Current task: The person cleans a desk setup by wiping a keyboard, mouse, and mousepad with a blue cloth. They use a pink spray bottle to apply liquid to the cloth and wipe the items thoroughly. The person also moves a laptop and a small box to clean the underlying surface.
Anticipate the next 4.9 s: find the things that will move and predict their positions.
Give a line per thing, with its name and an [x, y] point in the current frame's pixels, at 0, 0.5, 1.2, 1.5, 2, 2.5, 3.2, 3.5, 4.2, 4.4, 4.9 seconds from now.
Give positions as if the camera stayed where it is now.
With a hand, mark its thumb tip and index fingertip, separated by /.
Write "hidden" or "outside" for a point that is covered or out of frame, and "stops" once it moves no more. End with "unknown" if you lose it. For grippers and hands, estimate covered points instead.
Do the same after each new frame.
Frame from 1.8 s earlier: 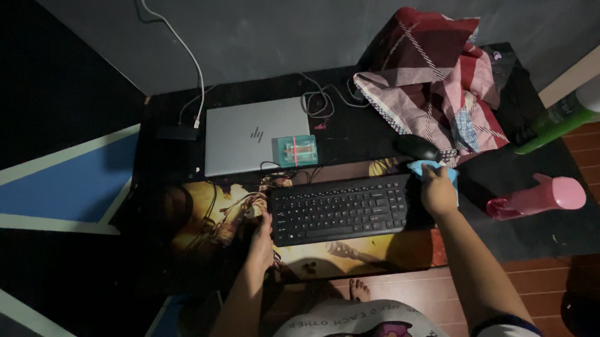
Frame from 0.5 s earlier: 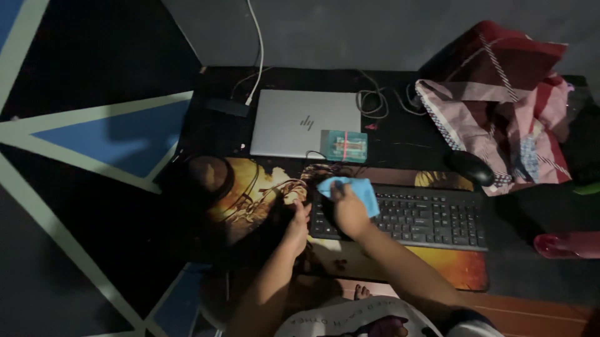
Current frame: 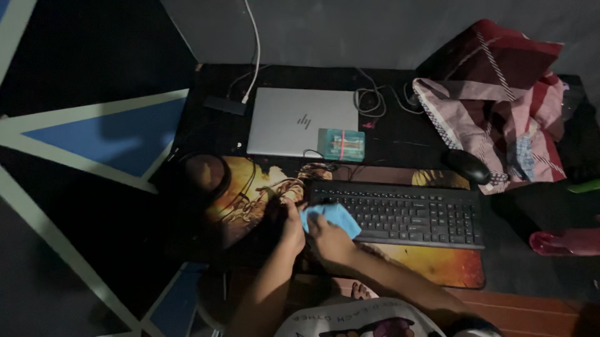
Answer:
blue cloth: [333, 219] [425, 223] [420, 214] [352, 217] [480, 203] [357, 191] [363, 230] [459, 228] [368, 219] [361, 223] [460, 212]
left hand: [284, 200]/[305, 203] [287, 201]/[307, 204] [292, 202]/[309, 205] [293, 202]/[304, 207] [295, 201]/[312, 205] [296, 201]/[307, 205] [292, 200]/[309, 203] [293, 201]/[310, 204] [301, 204]/[304, 204] stops
right hand: [318, 242]/[310, 218] [417, 244]/[408, 218] [407, 225]/[405, 211] [342, 240]/[332, 219] [475, 216]/[474, 199] [347, 204]/[340, 190] [354, 253]/[345, 233] [451, 242]/[446, 225] [351, 238]/[355, 226] [344, 245]/[341, 224] [449, 223]/[448, 204]

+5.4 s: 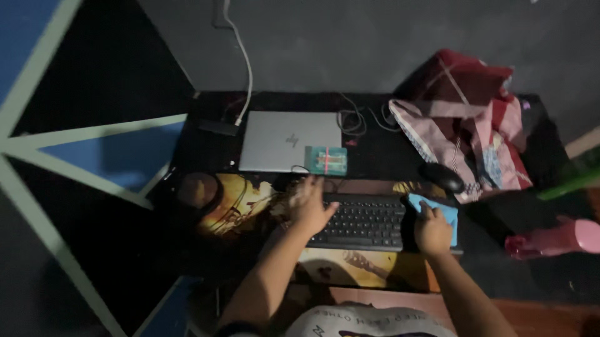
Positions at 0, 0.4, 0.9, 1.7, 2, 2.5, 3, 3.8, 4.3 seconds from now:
blue cloth: [436, 213] [363, 210] [447, 206] [400, 208] [443, 211] [519, 289] [539, 260] [573, 275] [531, 256]
black keyboard: [380, 223] [380, 223] [380, 223] [380, 223] [380, 223] [388, 218] [431, 208] [465, 203] [436, 203]
left hand: [336, 205]/[318, 178] [357, 190]/[345, 167] [341, 213]/[332, 190] [346, 212]/[343, 188] [369, 208]/[367, 187] [377, 191]/[368, 192] [402, 182]/[395, 186] [425, 184]/[415, 192] [404, 181]/[395, 190]
right hand: [420, 219]/[421, 203] [346, 229]/[340, 219] [436, 217]/[437, 198] [393, 221]/[388, 203] [439, 222]/[435, 206] [547, 267]/[586, 274] [555, 234]/[575, 231] [576, 244]/[592, 238] [538, 224]/[558, 225]

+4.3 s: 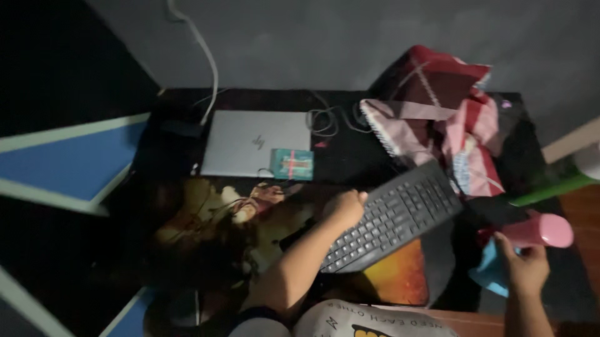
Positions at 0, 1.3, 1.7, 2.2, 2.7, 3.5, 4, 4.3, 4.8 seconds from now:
blue cloth: [491, 269] [378, 272] [383, 275] [380, 277] [404, 290] [510, 271] [518, 260] [538, 263] [515, 282]
black keyboard: [380, 223] [288, 253] [288, 256] [288, 255] [308, 259] [408, 227] [458, 225] [463, 216] [472, 199]
pink spray bottle: [530, 232] [530, 232] [530, 232] [530, 232] [530, 232] [530, 232] [565, 232] [584, 230] [576, 232]
left hand: [364, 192]/[357, 200] [255, 187]/[256, 179] [249, 188]/[253, 178] [243, 204]/[254, 198] [306, 222]/[301, 223] [387, 203]/[382, 196] [427, 203]/[415, 201] [437, 204]/[428, 205] [446, 190]/[437, 192]
right hand: [499, 237]/[519, 238] [368, 227]/[367, 232] [372, 232]/[370, 235] [372, 234]/[371, 245] [399, 245]/[396, 251] [536, 249]/[555, 252] [527, 231]/[559, 217] [547, 232]/[575, 229] [529, 274]/[544, 274]

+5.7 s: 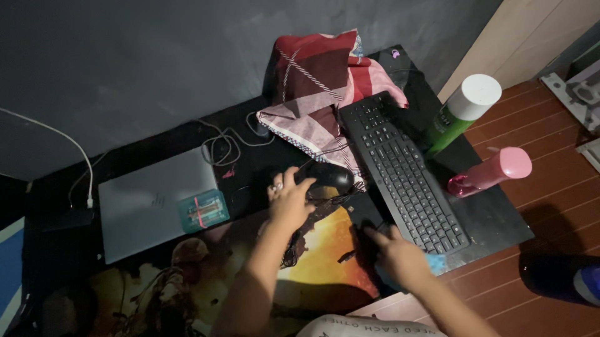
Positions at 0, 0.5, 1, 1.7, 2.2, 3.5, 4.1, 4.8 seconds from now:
blue cloth: [422, 268] [401, 242] [445, 234] [399, 244] [421, 237] [306, 203] [273, 200] [265, 210]
black computer mouse: [332, 177] [332, 177] [332, 177] [332, 177] [332, 177] [293, 211] [276, 214] [270, 219]
left hand: [313, 207]/[314, 182] [342, 175]/[336, 175] [409, 184]/[420, 168] [292, 216]/[283, 201] [307, 238]/[299, 229] [309, 219]/[289, 191] [287, 223]/[266, 194] [275, 209]/[267, 191]
right hand: [385, 260]/[370, 229] [406, 209]/[402, 208] [448, 200]/[455, 192] [359, 231]/[344, 215] [426, 213]/[421, 205] [317, 221]/[316, 216] [293, 217]/[277, 198] [285, 229]/[267, 207]

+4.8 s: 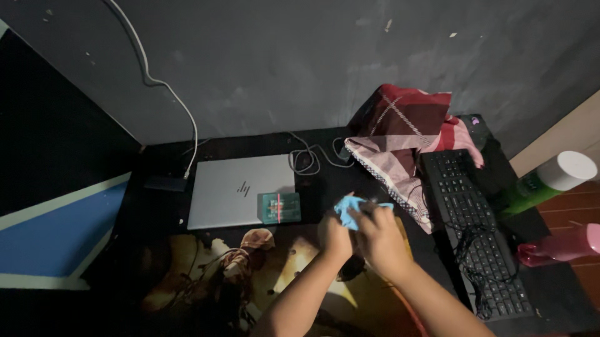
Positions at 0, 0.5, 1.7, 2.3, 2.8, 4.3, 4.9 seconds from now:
blue cloth: [353, 211] [338, 206] [336, 207] [324, 228] [323, 205] [361, 259] [474, 293]
black computer mouse: [347, 223] [333, 218] [319, 219] [316, 231] [319, 219] [311, 163] [249, 131]
left hand: [356, 214]/[349, 197] [344, 219]/[331, 199] [333, 229]/[313, 203] [331, 225]/[317, 198] [330, 227]/[316, 203] [312, 174]/[312, 180] [267, 146]/[239, 146]
right hand: [366, 233]/[358, 207] [351, 223]/[344, 203] [337, 235]/[333, 207] [333, 244]/[327, 222] [339, 226]/[330, 203] [357, 244]/[354, 240] [474, 283]/[483, 265]

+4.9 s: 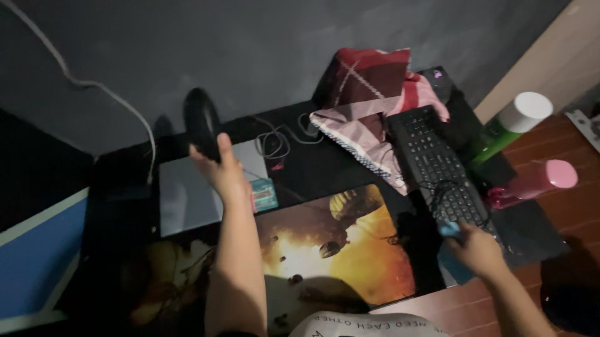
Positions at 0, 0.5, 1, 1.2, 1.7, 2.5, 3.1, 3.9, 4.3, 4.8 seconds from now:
blue cloth: [453, 248] [435, 220] [436, 211] [436, 219] [414, 232] [382, 228] [358, 225] [297, 263] [276, 213] [215, 245]
black computer mouse: [202, 124] [434, 160] [423, 147] [429, 156] [454, 172] hidden hidden hidden hidden hidden
black wired headset: hidden hidden hidden hidden hidden [91, 300] [88, 294] outside [124, 257] [190, 259]
left hand: [226, 137]/[198, 141] [427, 183]/[421, 145] [439, 155]/[402, 149] [445, 168]/[408, 161] [424, 197]/[424, 183] [243, 298]/[243, 290] [144, 280]/[128, 270] outside/[21, 291] [137, 262]/[140, 242] [230, 269]/[229, 250]
right hand: [452, 240]/[458, 221] [438, 234]/[428, 207] [444, 228]/[426, 207] [443, 229]/[428, 212] [424, 234]/[418, 228] [405, 215]/[405, 207] [357, 230]/[359, 213] [292, 252]/[289, 247] [283, 215]/[280, 199] [224, 246]/[218, 245]

